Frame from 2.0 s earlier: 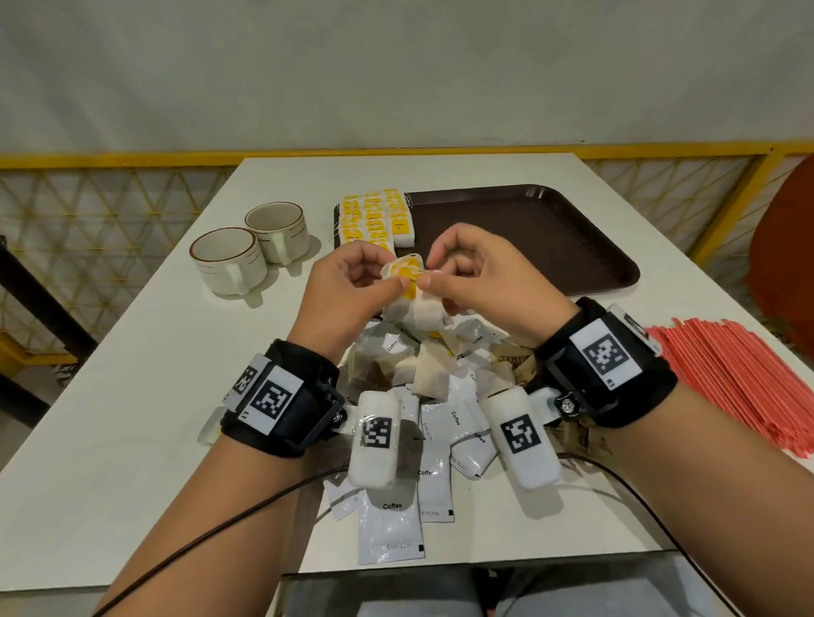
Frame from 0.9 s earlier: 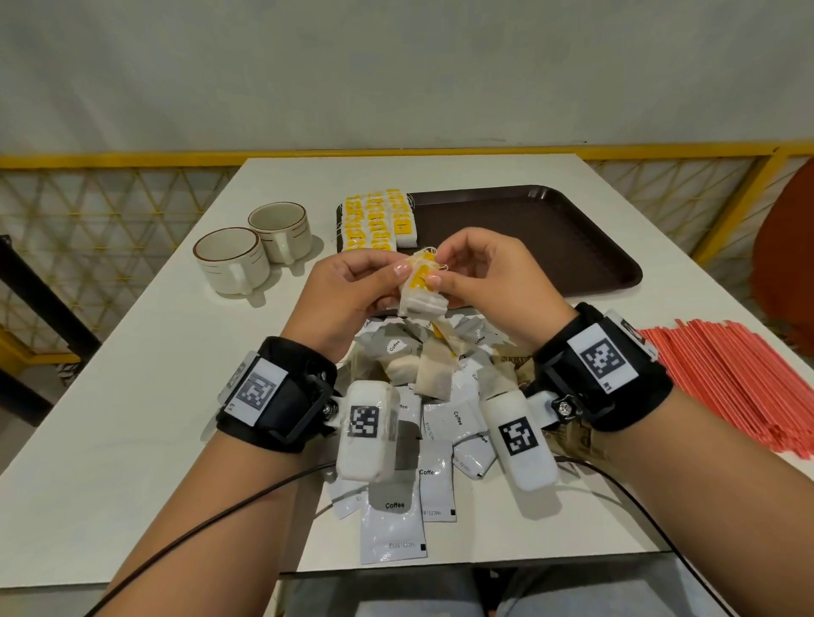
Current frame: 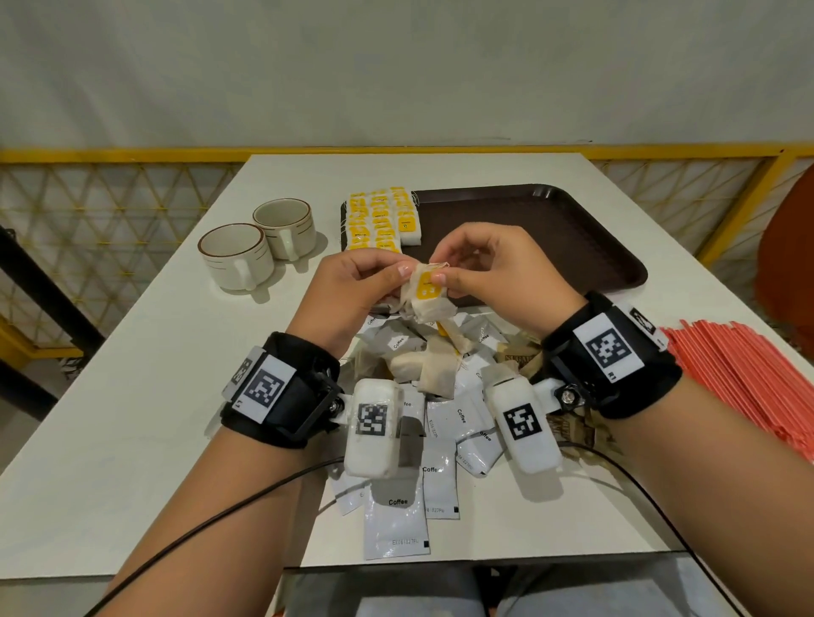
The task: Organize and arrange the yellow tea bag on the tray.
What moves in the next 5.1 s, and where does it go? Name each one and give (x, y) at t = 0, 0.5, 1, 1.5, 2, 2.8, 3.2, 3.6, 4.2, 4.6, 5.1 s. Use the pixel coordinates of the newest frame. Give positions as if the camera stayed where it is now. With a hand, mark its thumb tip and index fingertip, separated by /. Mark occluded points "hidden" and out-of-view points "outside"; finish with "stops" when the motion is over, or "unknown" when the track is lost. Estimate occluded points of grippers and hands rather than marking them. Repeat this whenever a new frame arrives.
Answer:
stack of yellow-tagged tea bags: (426, 291) (428, 299) (392, 279) (387, 277) (386, 276) (388, 280) (390, 281) (391, 282) (391, 282) (415, 238) (412, 233)
small bunch of yellow-tagged tea bags: hidden hidden (501, 389) (493, 343) (485, 302) (463, 339) (470, 332) (478, 332) (484, 324) (479, 251) (431, 257)
left hand: (407, 265)/(419, 265) (414, 263)/(429, 263) (387, 271)/(385, 248) (381, 265)/(377, 245) (380, 263)/(375, 246) (383, 270)/(378, 253) (385, 272)/(379, 254) (386, 272)/(380, 255) (384, 271)/(379, 254) (411, 230)/(404, 219) (416, 226)/(419, 222)
right hand: (432, 275)/(432, 263) (434, 289)/(435, 274) (505, 396)/(476, 357) (491, 333)/(473, 307) (475, 301)/(474, 303) (451, 342)/(407, 319) (459, 339)/(426, 318) (474, 335)/(433, 328) (482, 320)/(456, 310) (491, 246)/(483, 229) (436, 250)/(426, 237)

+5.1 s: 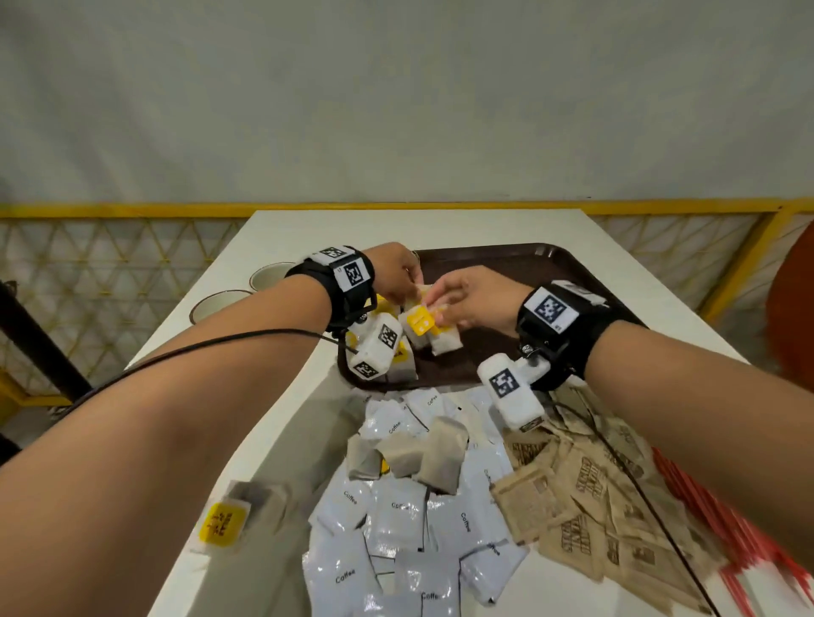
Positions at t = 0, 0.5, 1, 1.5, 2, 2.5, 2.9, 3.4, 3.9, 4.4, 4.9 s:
stack of yellow-tagged tea bags: (412, 300) (415, 299) (413, 301) (415, 298) (415, 301) (417, 304) (422, 305) (430, 303) (433, 298) (417, 308) (416, 310)
left hand: (416, 293)/(419, 290) (409, 296)/(411, 287) (401, 289)/(408, 284) (398, 281)/(405, 280) (402, 281)/(403, 280) (409, 291)/(405, 289) (406, 289)/(404, 285) (402, 312)/(405, 309) (417, 328)/(419, 331) (406, 306)/(412, 299) (416, 290)/(409, 296)
right hand: (437, 321)/(426, 309) (417, 310)/(428, 295) (423, 312)/(425, 289) (424, 306)/(425, 298) (421, 312)/(416, 305) (420, 314)/(413, 309) (427, 316)/(417, 308) (433, 314)/(431, 305) (440, 293)/(436, 292) (421, 306)/(418, 302) (428, 322)/(433, 308)

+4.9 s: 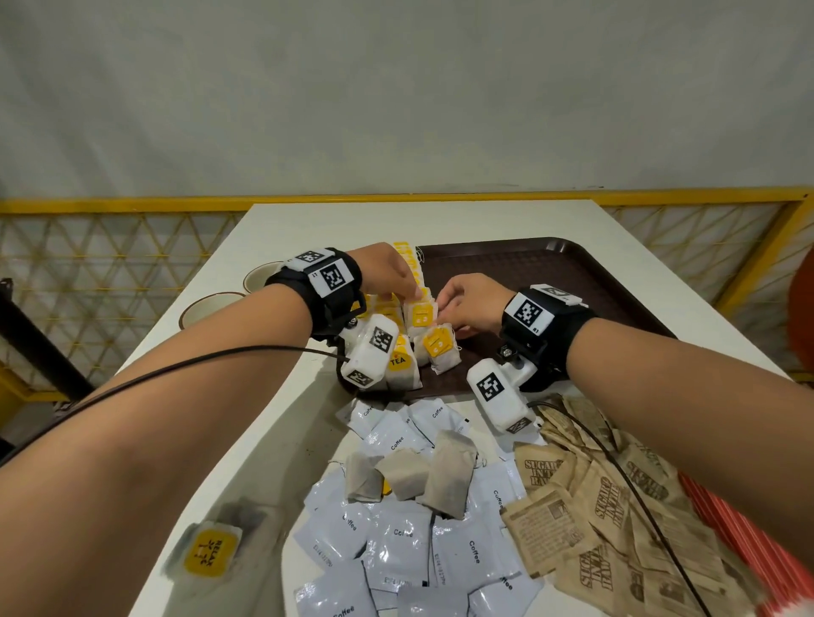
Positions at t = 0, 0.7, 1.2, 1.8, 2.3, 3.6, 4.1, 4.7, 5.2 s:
left hand: (421, 291)/(412, 296) (404, 286)/(396, 283) (406, 277)/(390, 280) (399, 277)/(386, 282) (407, 283)/(393, 281) (404, 302)/(388, 299) (409, 298)/(386, 300) (423, 342)/(415, 338) (412, 310)/(408, 309)
right hand: (433, 325)/(438, 310) (425, 327)/(433, 320) (424, 324)/(430, 317) (423, 325)/(430, 317) (427, 329)/(431, 320) (435, 324)/(431, 322) (430, 328)/(430, 321) (448, 347)/(443, 332) (454, 343)/(456, 338)

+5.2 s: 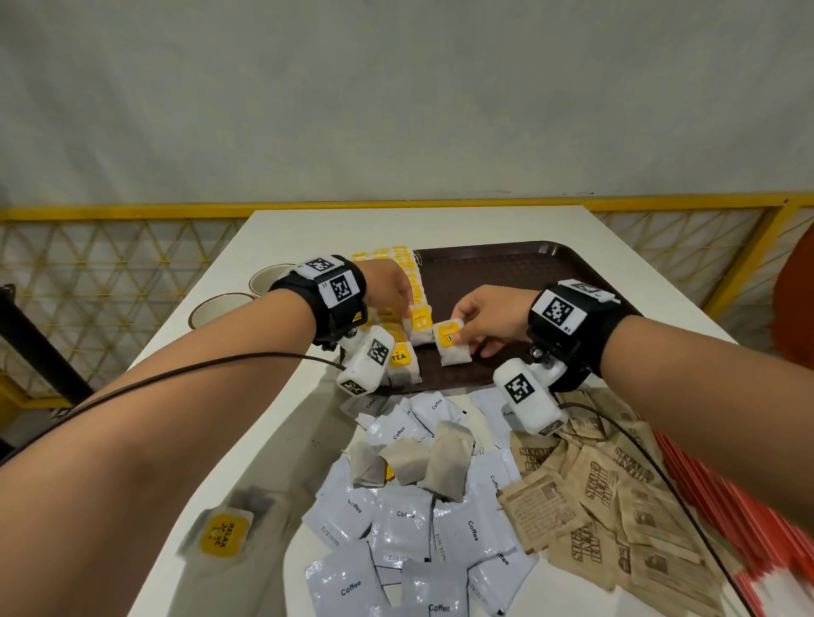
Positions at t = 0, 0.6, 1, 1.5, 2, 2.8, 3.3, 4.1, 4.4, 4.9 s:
small bunch of yellow-tagged tea bags: (450, 341) (430, 339) (426, 342) (422, 342) (422, 344) (422, 344) (422, 344) (422, 344) hidden hidden
tea bag with yellow TEA tag: (368, 464) (368, 464) (368, 464) (368, 464) (368, 464) (368, 443) (377, 410) (404, 384) (419, 385) (415, 385)
tea bag with yellow tag: (448, 461) (448, 461) (448, 461) (448, 461) (448, 461) (461, 459) (452, 406) (470, 398) (473, 380) (485, 373)
left hand: (411, 309)/(407, 309) (417, 305)/(405, 305) (416, 312)/(410, 311) (420, 330)/(408, 322) (405, 327)/(403, 321) (366, 439)/(359, 432) (367, 413)/(390, 415) (417, 381)/(423, 378) (415, 366)/(426, 367) (420, 372)/(424, 374)
right hand: (451, 340)/(453, 335) (428, 329)/(444, 309) (433, 357)/(441, 339) (426, 355)/(436, 344) (439, 363)/(436, 352) (461, 438)/(459, 417) (458, 402)/(461, 395) (477, 400)/(480, 389) (481, 387)/(489, 379) (494, 409)/(488, 382)

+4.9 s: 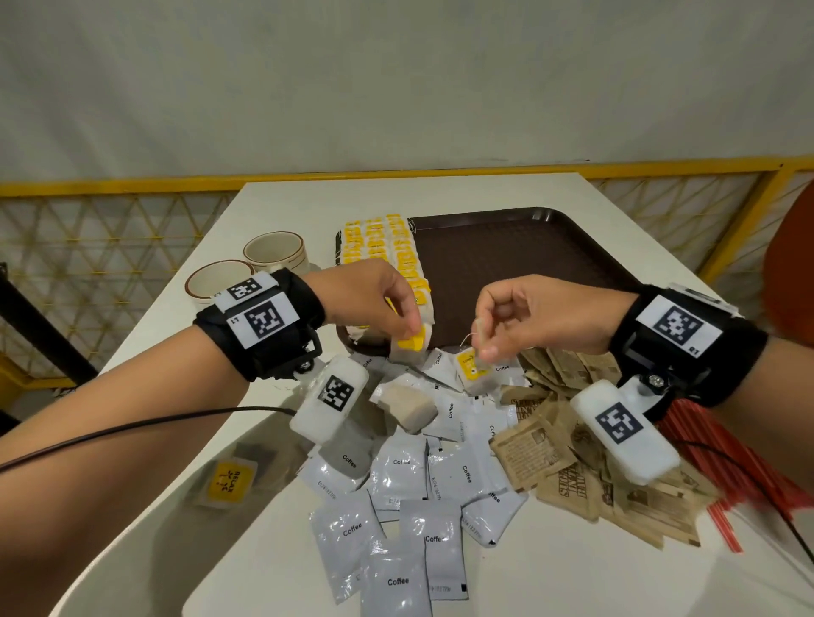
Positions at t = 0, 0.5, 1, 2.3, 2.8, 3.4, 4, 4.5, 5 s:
tea bag with yellow TEA tag: (410, 342) (430, 317) (428, 319) (396, 326) (397, 326) (398, 333) (394, 327) stops
tea bag with yellow tag: (477, 325) (489, 315) (460, 310) (428, 317) (436, 321) (432, 316) (437, 313) (458, 314) (458, 328)
left hand: (415, 330)/(418, 331) (432, 300)/(434, 298) (421, 291)/(426, 290) (397, 312)/(395, 304) (403, 329)/(408, 312) (417, 331)/(413, 312) (394, 314)/(390, 304) (410, 329)/(410, 329) (405, 411)/(405, 394)
right hand: (485, 359)/(480, 335) (487, 309)/(485, 305) (455, 299)/(458, 298) (426, 319)/(428, 307) (436, 323)/(436, 312) (435, 321)/(433, 311) (438, 317)/(440, 310) (459, 314)/(455, 309) (475, 396)/(463, 369)

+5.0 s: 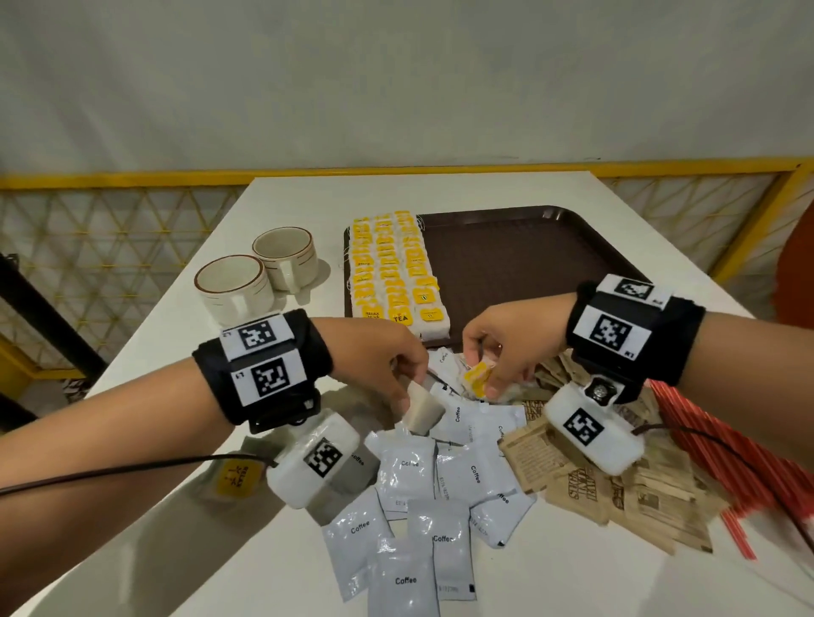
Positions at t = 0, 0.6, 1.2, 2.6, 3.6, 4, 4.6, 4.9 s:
tea bag with yellow tag: (468, 326) (469, 348) (410, 374) (479, 330) (479, 202) (459, 208) (456, 222) (465, 231)
tea bag with yellow tag: (421, 407) (395, 380) (391, 379) (462, 340) (467, 208) (449, 215) (442, 228) (442, 233)
tea bag with yellow tag: (481, 378) (483, 366) (413, 395) (478, 357) (489, 209) (467, 214) (460, 227) (466, 239)
tea bag with yellow RELAX tag: (242, 475) (242, 475) (242, 475) (407, 390) (441, 203) (432, 205) (426, 219) (426, 223)
left hand: (413, 409)/(414, 393) (400, 355)/(405, 370) (338, 382)/(330, 357) (406, 380)/(433, 354) (437, 197)/(431, 191) (429, 198)/(431, 193) (424, 191)/(425, 187) (434, 210)/(428, 210)
right hand: (484, 396)/(472, 368) (468, 359)/(453, 344) (403, 391)/(395, 371) (475, 335)/(461, 317) (468, 192)/(467, 188) (454, 194)/(447, 193) (443, 212)/(441, 206) (449, 220)/(451, 211)

